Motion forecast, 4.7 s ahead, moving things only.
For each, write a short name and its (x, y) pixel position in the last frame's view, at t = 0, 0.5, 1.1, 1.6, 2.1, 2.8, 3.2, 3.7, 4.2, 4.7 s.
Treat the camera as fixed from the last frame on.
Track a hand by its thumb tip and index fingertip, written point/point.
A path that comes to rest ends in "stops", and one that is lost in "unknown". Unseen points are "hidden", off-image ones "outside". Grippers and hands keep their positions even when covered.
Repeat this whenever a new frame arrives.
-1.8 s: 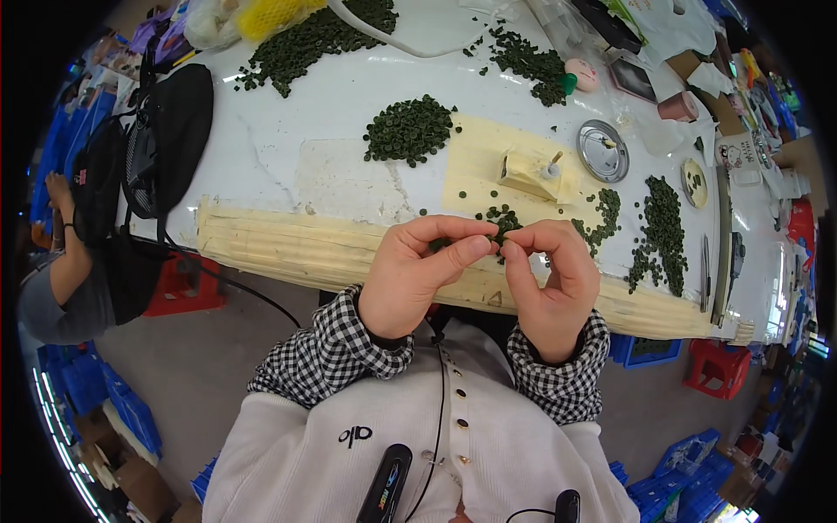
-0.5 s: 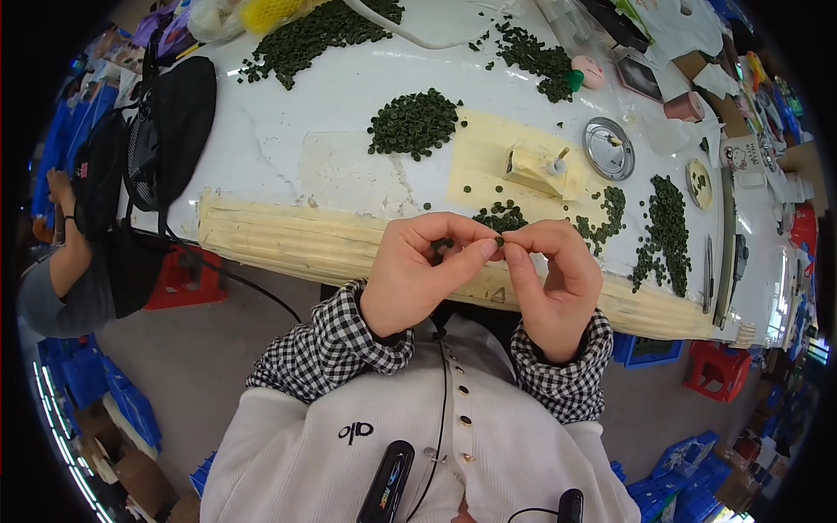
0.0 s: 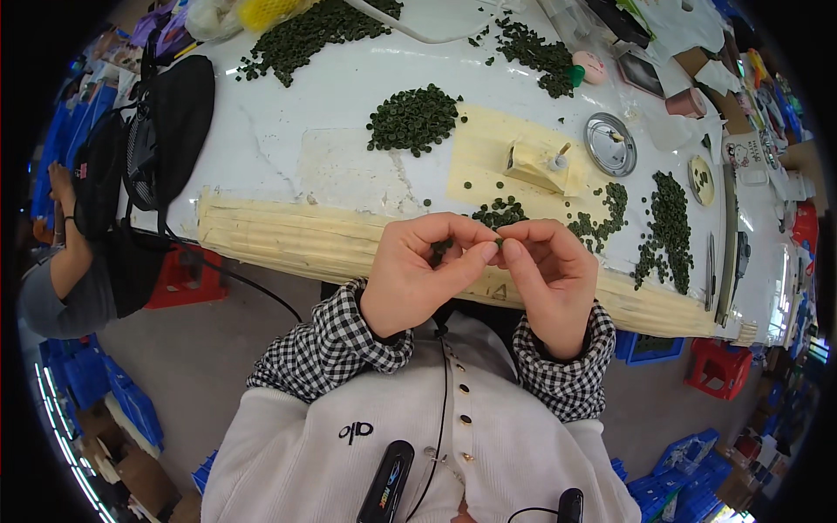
small dark green disc: hidden hidden hidden hidden (517, 234) (509, 235) (496, 240) (487, 239) (504, 244) (500, 234)
left hand: (486, 252)/(490, 244) (468, 239)/(471, 233) (423, 190)/(447, 175) (422, 198)/(466, 205) (462, 212)/(491, 211) (469, 217)/(493, 214) (469, 210)/(492, 231) (480, 221)/(491, 246) (487, 248)/(499, 242) (486, 236)/(492, 226)
right hand: (506, 250)/(506, 236) (528, 236)/(530, 221) (559, 228)/(567, 229) (565, 232)/(566, 221) (534, 246)/(530, 230) (519, 247)/(522, 231) (506, 250)/(510, 234) (499, 249)/(507, 236) (512, 247)/(520, 242) (505, 254)/(510, 232)

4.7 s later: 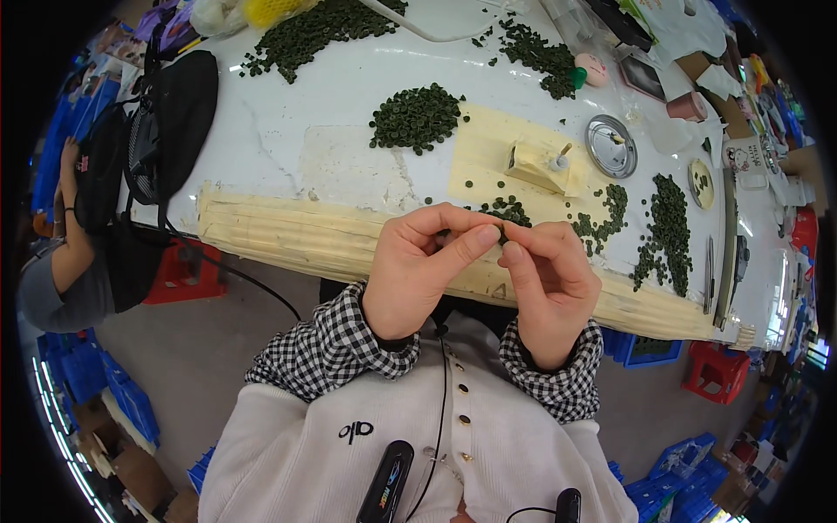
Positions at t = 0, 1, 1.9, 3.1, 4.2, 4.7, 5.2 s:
small dark green disc: (501, 233) (505, 245) (503, 252) hidden hidden hidden hidden
left hand: (486, 235)/(493, 225) (491, 249)/(492, 249) (487, 262)/(490, 258) (429, 180)/(458, 162) (474, 222)/(498, 216) (485, 238)/(505, 224) (491, 246)/(508, 228)
right hand: (505, 253)/(511, 231) (510, 256)/(517, 237) (508, 261)/(510, 244) (562, 240)/(572, 240) (553, 259)/(557, 243) (536, 262)/(538, 242) (531, 251)/(533, 232)

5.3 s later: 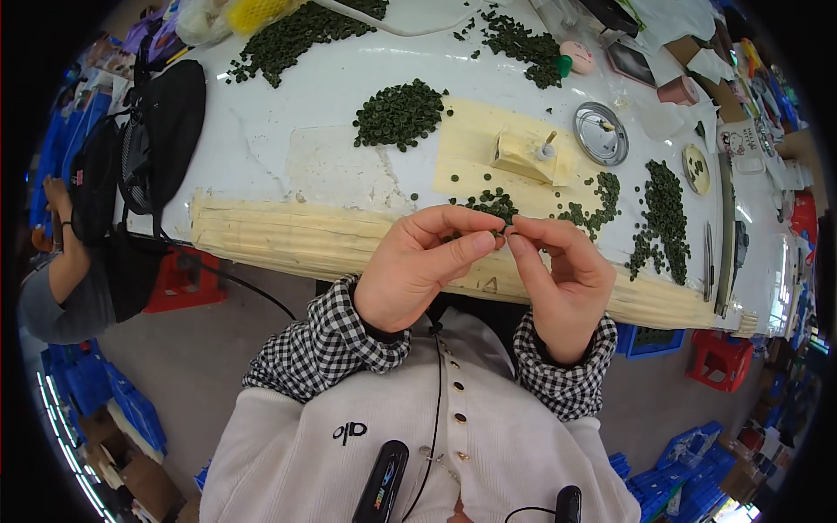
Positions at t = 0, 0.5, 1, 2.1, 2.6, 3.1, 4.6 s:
left hand: (480, 241)/(495, 224) (483, 249)/(490, 229) (478, 235)/(487, 216) (479, 245)/(484, 241) (475, 241)/(483, 240) (478, 253)/(482, 244) (446, 208)/(438, 203)
right hand: (515, 244)/(518, 223) (506, 249)/(510, 232) (501, 254)/(503, 231) (502, 252)/(506, 235) (500, 245)/(505, 231) (503, 254)/(505, 239) (564, 240)/(573, 238)

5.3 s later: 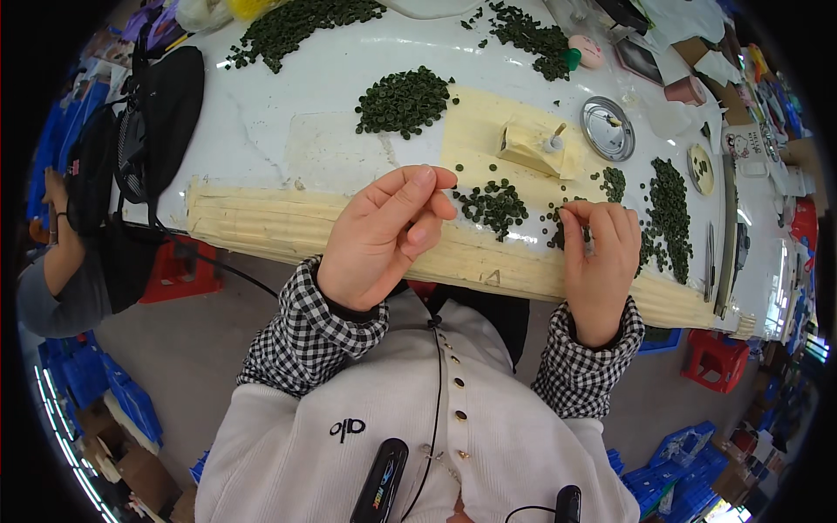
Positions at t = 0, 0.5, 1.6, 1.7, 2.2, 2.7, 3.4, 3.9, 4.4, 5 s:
small dark green disc: hidden hidden (522, 218) (520, 219) (520, 227) (509, 224) (506, 229) (507, 237) (496, 221) (505, 235)
left hand: (413, 176)/(450, 181) (436, 192)/(464, 185) (486, 210)/(502, 208) (484, 208)/(500, 206) (480, 223)/(500, 205) (487, 235)/(501, 211) (489, 240)/(497, 220) (489, 243)/(494, 224) (479, 233)/(491, 218) (490, 237)/(497, 233)
right hand: (572, 216)/(577, 213) (566, 222)/(570, 220) (530, 228)/(540, 217) (529, 228)/(537, 215) (531, 238)/(540, 229) (524, 237)/(532, 225) (519, 240)/(524, 224) (518, 248)/(525, 228) (511, 245)/(512, 222) (517, 244)/(520, 226)

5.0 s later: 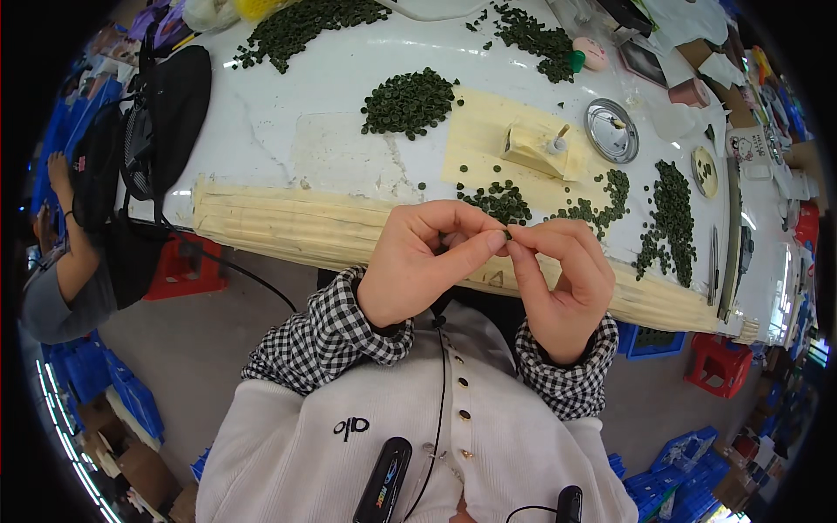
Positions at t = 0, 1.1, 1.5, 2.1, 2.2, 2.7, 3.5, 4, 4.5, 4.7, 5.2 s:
small dark green disc: hidden hidden hidden hidden hidden hidden hidden (517, 238) (517, 230) (505, 226) hidden
left hand: (493, 238)/(500, 233) (495, 251)/(498, 245) (494, 256)/(497, 248) (459, 195)/(452, 192) (453, 189)/(457, 181) (416, 168)/(447, 164) (441, 196)/(474, 196) (468, 213)/(498, 209) (475, 223)/(500, 210) (479, 223)/(503, 213) (457, 198)/(459, 154)
right hand: (519, 244)/(522, 226) (519, 245)/(521, 234) (515, 248)/(519, 236) (574, 225)/(580, 220) (563, 226)/(572, 222) (564, 221)/(571, 219) (576, 226)/(587, 217) (525, 247)/(524, 230) (524, 244)/(525, 223) (526, 242)/(529, 219) (557, 232)/(561, 221)

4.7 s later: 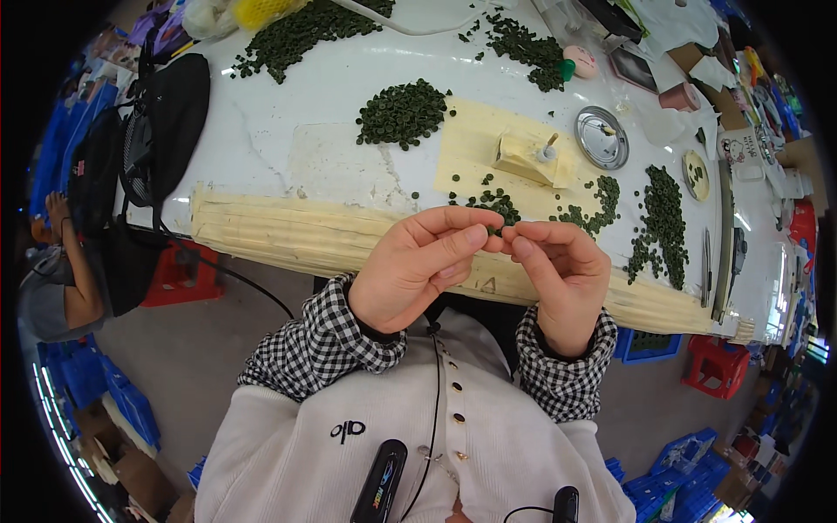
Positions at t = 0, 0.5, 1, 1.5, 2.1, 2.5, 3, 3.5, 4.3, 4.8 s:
left hand: (470, 230)/(493, 221) (448, 206)/(450, 164) (425, 184)/(455, 176) (392, 164)/(433, 164) (420, 198)/(449, 192) (451, 247)/(472, 242) (462, 242)/(480, 227) (476, 251)/(488, 233) (475, 249)/(478, 231) (476, 259)/(483, 243)
right hand: (516, 248)/(519, 226) (546, 238)/(551, 227) (544, 238)/(547, 228) (544, 235)/(548, 223) (528, 241)/(532, 231) (501, 256)/(505, 244) (502, 253)/(505, 238) (504, 247)/(504, 234) (498, 251)/(496, 230) (500, 267)/(503, 244)

